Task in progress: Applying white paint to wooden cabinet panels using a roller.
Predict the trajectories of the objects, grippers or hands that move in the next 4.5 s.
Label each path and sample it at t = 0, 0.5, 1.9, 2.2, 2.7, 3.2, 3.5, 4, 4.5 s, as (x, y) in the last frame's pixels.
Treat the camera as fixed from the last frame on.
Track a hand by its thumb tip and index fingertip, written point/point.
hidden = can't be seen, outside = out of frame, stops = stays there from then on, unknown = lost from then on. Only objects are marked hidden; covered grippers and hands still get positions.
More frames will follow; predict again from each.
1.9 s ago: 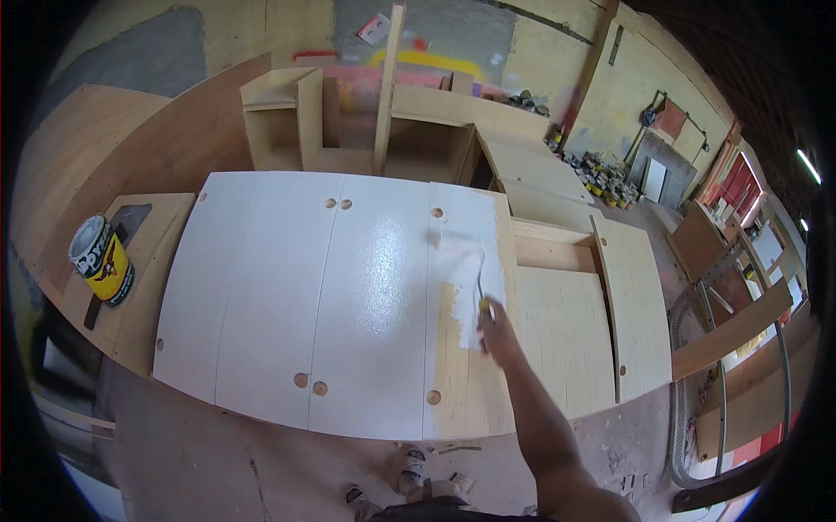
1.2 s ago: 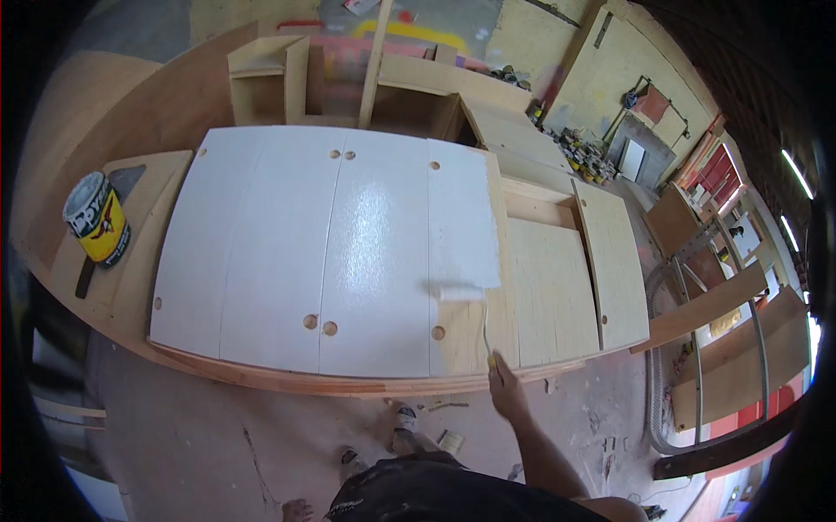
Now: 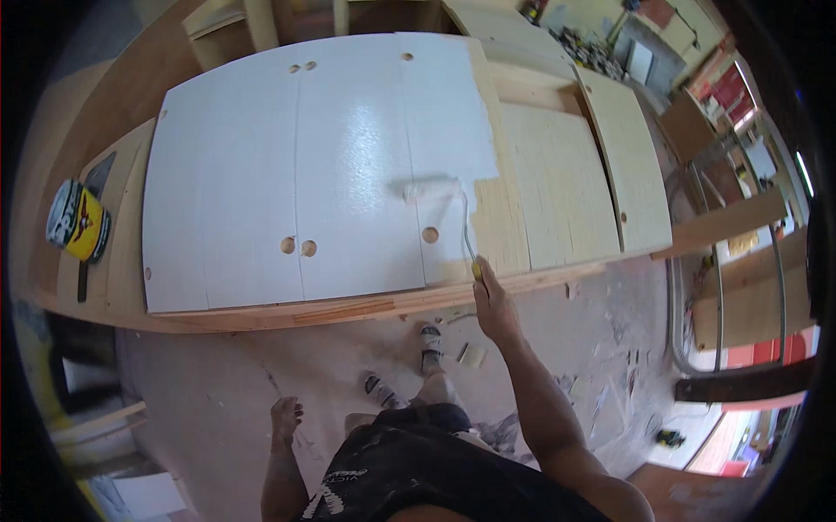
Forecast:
paint roller with yellow handle: (465, 221) (559, 259) (534, 288) (520, 143) (544, 319) (495, 160) (494, 200) (533, 298) (488, 91)
left hand: (293, 399)/(296, 400) (304, 414)/(305, 414) (336, 382)/(336, 388) (328, 397)/(329, 400) (335, 392)/(336, 397) (319, 398)/(322, 401) (319, 421)/(322, 424) (307, 391)/(308, 393) (314, 412)/(317, 414)
right hand: (480, 288)/(483, 265) (606, 308)/(603, 294) (540, 340)/(535, 337) (525, 184)/(517, 187) (552, 376)/(544, 369) (504, 200)/(499, 212) (504, 249)/(502, 254) (543, 352)/(534, 352) (493, 120)/(491, 131)

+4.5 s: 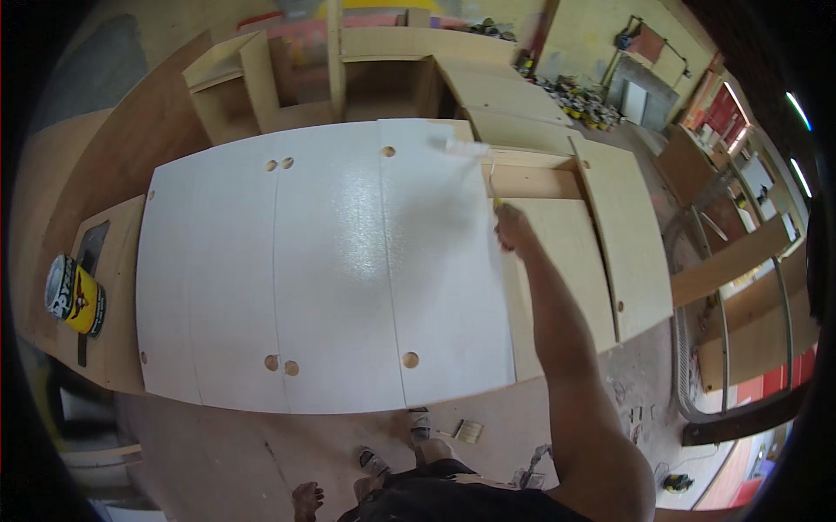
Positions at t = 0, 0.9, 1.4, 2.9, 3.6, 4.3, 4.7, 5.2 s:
paint roller with yellow handle: (491, 174) (495, 186) (484, 165) (432, 143) (487, 327) stops
left hand: (312, 484)/(316, 485) (333, 464)/(334, 464) (321, 493)/(327, 494) (330, 515)/(334, 515) (359, 332)/(354, 333) (394, 239)/(387, 239) (385, 237)/(381, 238) (369, 223)/(364, 221)
right hand: (497, 208)/(494, 220) (500, 231)/(502, 227) (478, 199)/(483, 188) (434, 168)/(435, 173) (499, 383)/(497, 385) (502, 396)/(502, 386) stops

